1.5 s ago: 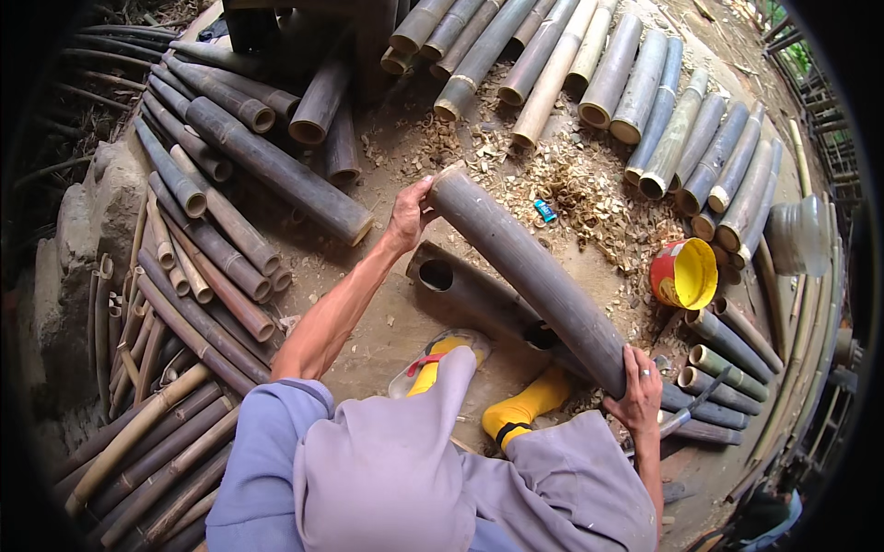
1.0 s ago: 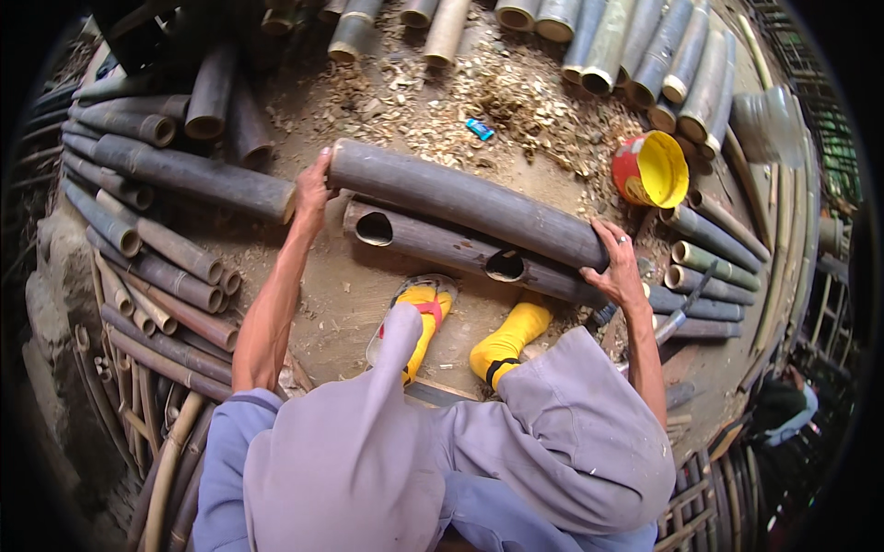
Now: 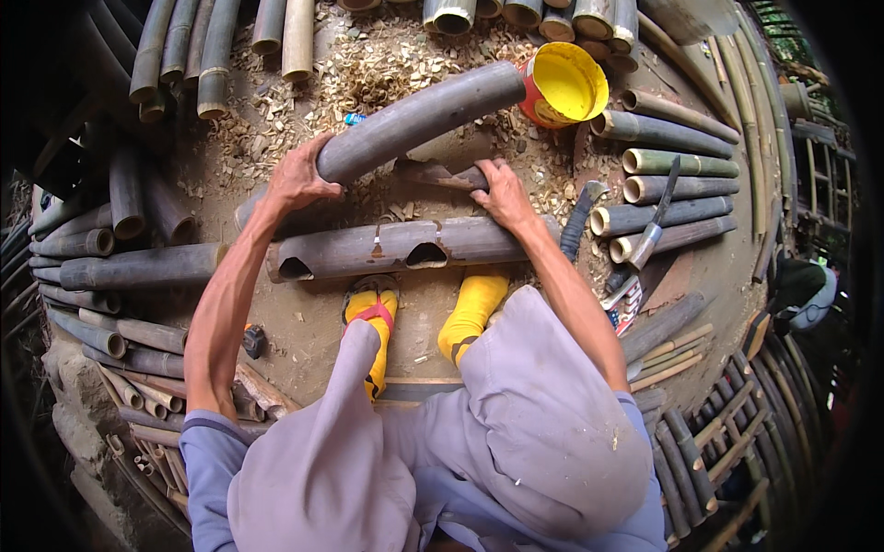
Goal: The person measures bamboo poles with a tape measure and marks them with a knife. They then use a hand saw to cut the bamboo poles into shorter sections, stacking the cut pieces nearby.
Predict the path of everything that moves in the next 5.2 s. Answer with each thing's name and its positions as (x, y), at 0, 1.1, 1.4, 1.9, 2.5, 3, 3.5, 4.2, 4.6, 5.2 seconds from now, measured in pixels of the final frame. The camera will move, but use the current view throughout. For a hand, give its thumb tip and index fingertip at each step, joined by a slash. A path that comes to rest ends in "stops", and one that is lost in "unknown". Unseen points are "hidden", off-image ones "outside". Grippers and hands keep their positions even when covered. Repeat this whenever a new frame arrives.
plain gray-brown bamboo tube: (394, 128) (371, 195) (370, 205) (373, 203) (375, 203) (377, 203) (377, 201) (377, 201) (365, 203) (361, 204)
bamboo tube with two holes: (412, 246) (395, 240) (380, 251) (381, 250) (382, 248) (380, 248) (380, 247) (383, 245) (378, 250) (375, 250)
curved knife with black wrapped handle: (579, 221) (579, 221) (579, 221) (579, 221) (579, 221) (579, 221) (579, 221) (579, 221) (578, 213) (669, 224)
notched wooden support block: (442, 175) (511, 149) stops
left hand: (336, 191)/(332, 135) (394, 221)/(397, 170) (371, 227)/(383, 172) (368, 241)/(372, 175) unknown
right hand: (477, 193)/(477, 163) (532, 221)/(543, 199) (509, 212)/(519, 201) (498, 230)/(511, 206) (495, 223)/(503, 204) (493, 222)/(503, 202) (494, 221)/(507, 201) (502, 220)/(512, 202) (562, 232)/(589, 208) (666, 207)/(665, 174)

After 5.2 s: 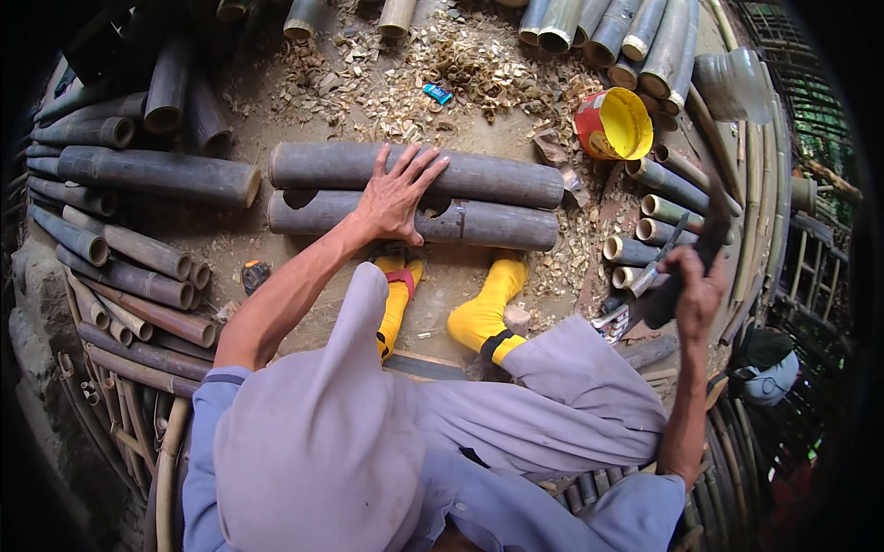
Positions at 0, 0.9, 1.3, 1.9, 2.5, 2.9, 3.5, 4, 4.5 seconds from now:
plain gray-brown bamboo tube: (418, 171) (421, 163) (420, 163) (414, 165) (409, 166) (403, 170) (382, 169) stops
curved knife with black wrapped handle: (695, 258) (464, 238) (480, 220) (460, 237) (465, 242) (363, 137) (308, 240) stops
right hand: (690, 247)/(694, 223) (459, 245)/(465, 221) (469, 208)/(478, 183) (453, 240)/(462, 221) (460, 222)/(463, 222) (378, 118)/(372, 118) (305, 220)/(322, 219) stops

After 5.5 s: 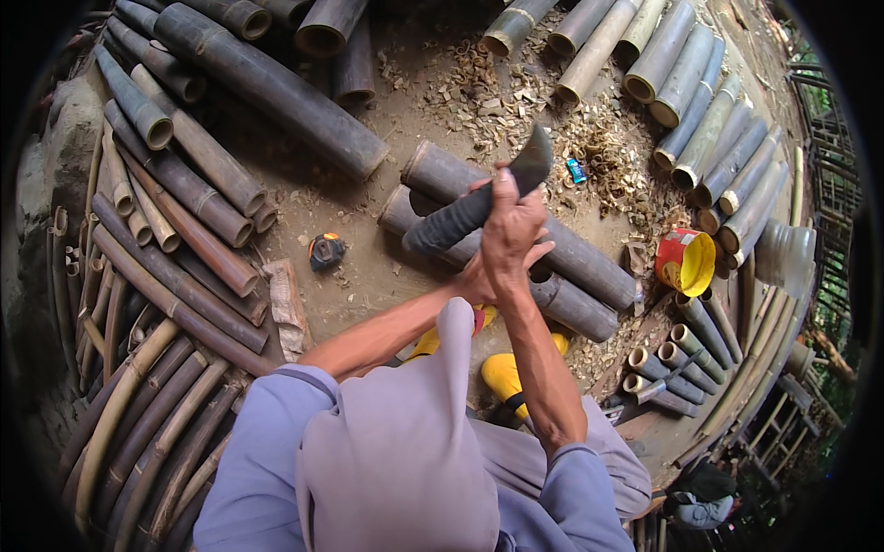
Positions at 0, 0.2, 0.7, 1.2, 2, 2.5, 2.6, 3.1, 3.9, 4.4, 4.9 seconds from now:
plain gray-brown bamboo tube: (528, 228) (529, 229) (538, 228) (539, 229) (555, 242) (584, 263) (599, 275) (564, 248) (550, 241) (525, 224) (519, 221)
curved knife with black wrapped handle: (483, 201) (598, 192) (470, 205) (464, 199) (667, 364) (604, 354) (611, 349) (589, 283) (682, 235) (550, 199) (473, 166)
left hand: (520, 287)/(547, 244) (418, 203)/(414, 180) (419, 169)/(415, 162) (419, 167)/(416, 161) (389, 154)/(390, 154) (437, 165)/(440, 140) (503, 209)/(515, 177) (523, 253)/(549, 219) (528, 259)/(548, 216) (535, 220)/(516, 211) (540, 215)/(532, 190)
right hand: (503, 172)/(497, 167) (637, 163)/(631, 151) (465, 206)/(479, 204) (461, 199)/(475, 194) (661, 374)/(678, 362) (600, 362)/(603, 354) (609, 357)/(612, 350) (588, 289)/(602, 287) (678, 237)/(683, 232) (548, 212)/(564, 208) (472, 179)/(488, 168)

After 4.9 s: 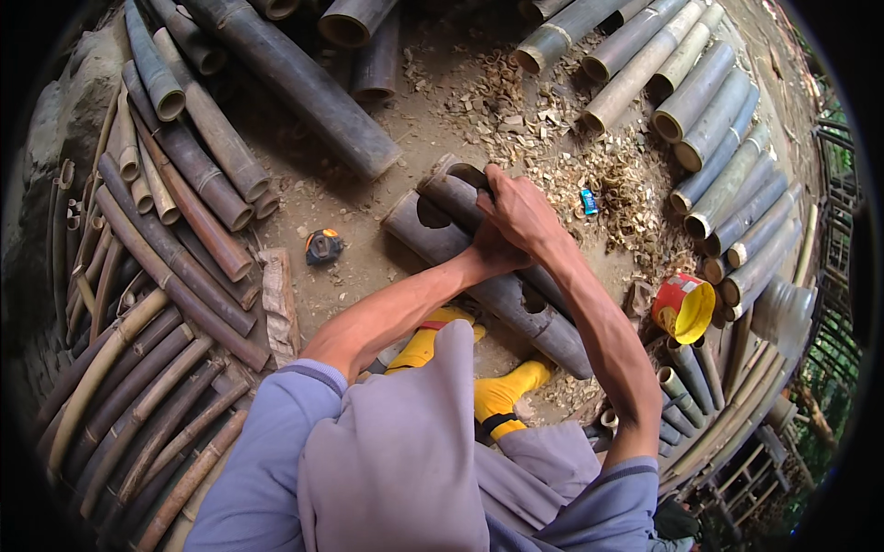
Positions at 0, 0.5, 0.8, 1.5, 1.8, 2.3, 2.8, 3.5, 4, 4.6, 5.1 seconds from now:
plain gray-brown bamboo tube: (522, 246) (521, 243) (524, 248) (540, 266) (534, 261) (527, 248) (566, 320) (615, 501) (606, 478) stops
long dark bamboo tube with a node ring: (297, 79) (297, 79) (297, 79) (297, 79) (297, 79) (297, 79) (297, 79) (297, 79) (288, 67) (365, 43) (559, 278)
curved knife with black wrapped handle: (483, 182) (481, 183) (484, 180) (669, 363) (607, 404) (623, 377) (611, 380) stops
left hand: (545, 241)/(540, 214) (544, 245)/(539, 215) (546, 247)/(539, 223) (532, 237)/(528, 219) (506, 254)/(525, 212) (497, 254)/(529, 222) (536, 301)/(596, 288) (396, 129)/(375, 91) (360, 101)/(340, 113) (345, 211)/(335, 143) (399, 214)/(457, 173)
right hand: (480, 197)/(498, 187) (480, 200)/(496, 188) (485, 190)/(500, 181) (655, 377)/(679, 348) (598, 400)/(623, 399) (607, 367)/(627, 368) (561, 388)/(614, 369) (537, 468)/(535, 485) (554, 458)/(560, 468) (605, 389)/(621, 381) (569, 361)/(584, 354)

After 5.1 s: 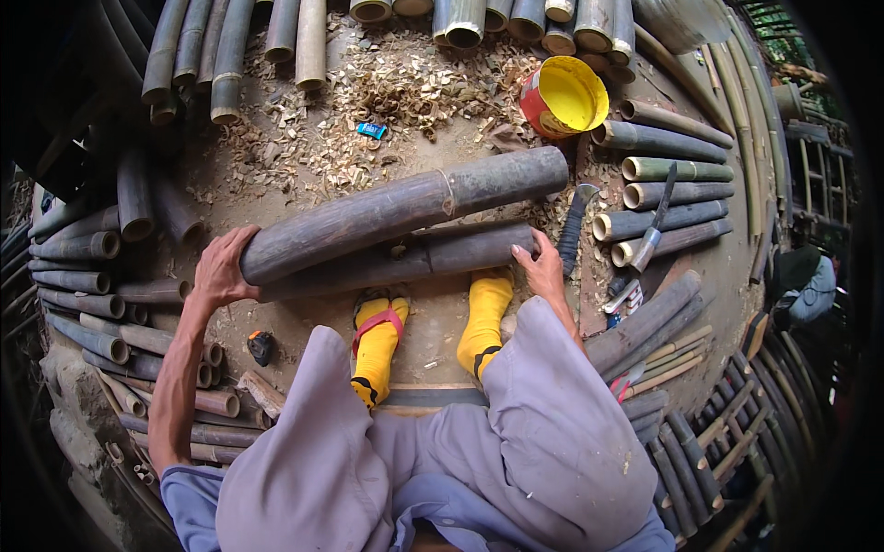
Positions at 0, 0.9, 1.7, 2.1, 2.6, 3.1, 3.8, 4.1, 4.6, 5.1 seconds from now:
bamboo tube with two holes: (401, 261) (397, 267) (395, 263) (394, 265) (387, 267) (376, 271) (380, 267) (394, 263) (388, 262) (373, 274)
long dark bamboo tube with a node ring: (407, 206) (374, 222) (366, 223) (362, 224) (354, 227) (341, 230) (342, 228) (360, 222) (354, 221) (344, 227)
left hand: (255, 290)/(256, 230) (331, 254)/(336, 205) (341, 251)/(348, 201) (341, 255)/(348, 203) (361, 293)/(352, 210) (373, 295)/(364, 210) (375, 289)/(365, 207) (367, 292)/(360, 208) (363, 291)/(353, 209) (377, 290)/(364, 214)
right hand: (515, 249)/(528, 229) (520, 248)/(533, 224) (516, 228)/(528, 208) (518, 223)/(527, 206) (514, 217)/(517, 205) (521, 209)/(526, 193) (525, 205)/(530, 188) (511, 208)/(518, 192) (508, 209)/(514, 193) (526, 207)/(530, 192)

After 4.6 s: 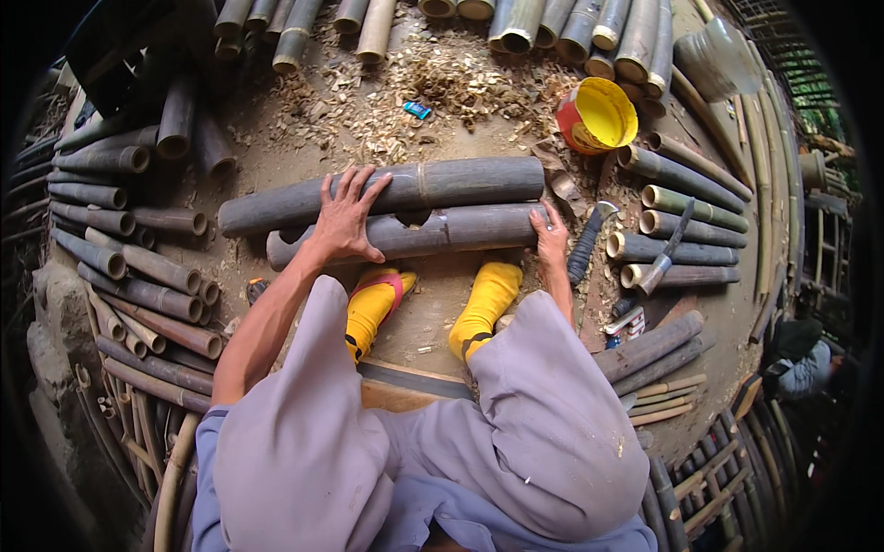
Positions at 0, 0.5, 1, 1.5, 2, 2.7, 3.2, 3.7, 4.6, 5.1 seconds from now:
bamboo tube with two holes: (407, 233) (415, 240) (429, 242) (412, 240) (415, 240) (396, 241) (399, 172) (397, 83) (401, 21) (401, 21)
long dark bamboo tube with a node ring: (383, 189) (373, 194) (357, 195) (357, 195) (357, 195) (357, 195) (357, 195) (381, 193) (389, 199) (370, 207)
notched wooden support block: (558, 175) (558, 175) (558, 175) (558, 175) (558, 175) (558, 175) (558, 175) (558, 175) (469, 221) (484, 192)
left hand: (376, 259)/(386, 175) (390, 260)/(396, 181) (291, 251)/(266, 241) (289, 250)/(285, 247) (295, 240)/(292, 246) (273, 235)/(271, 238) (287, 110)/(279, 86) (355, 221)/(350, 176) (354, 229)/(368, 174) (273, 296)/(252, 276)
right hand: (530, 209)/(538, 198) (547, 211)/(553, 200) (556, 215)/(558, 203) (556, 215)/(556, 206) (555, 214)/(558, 202) (550, 246)/(563, 219) (488, 305)/(516, 252) (407, 170)/(434, 143) (460, 225)/(484, 210) (511, 239)/(518, 225)

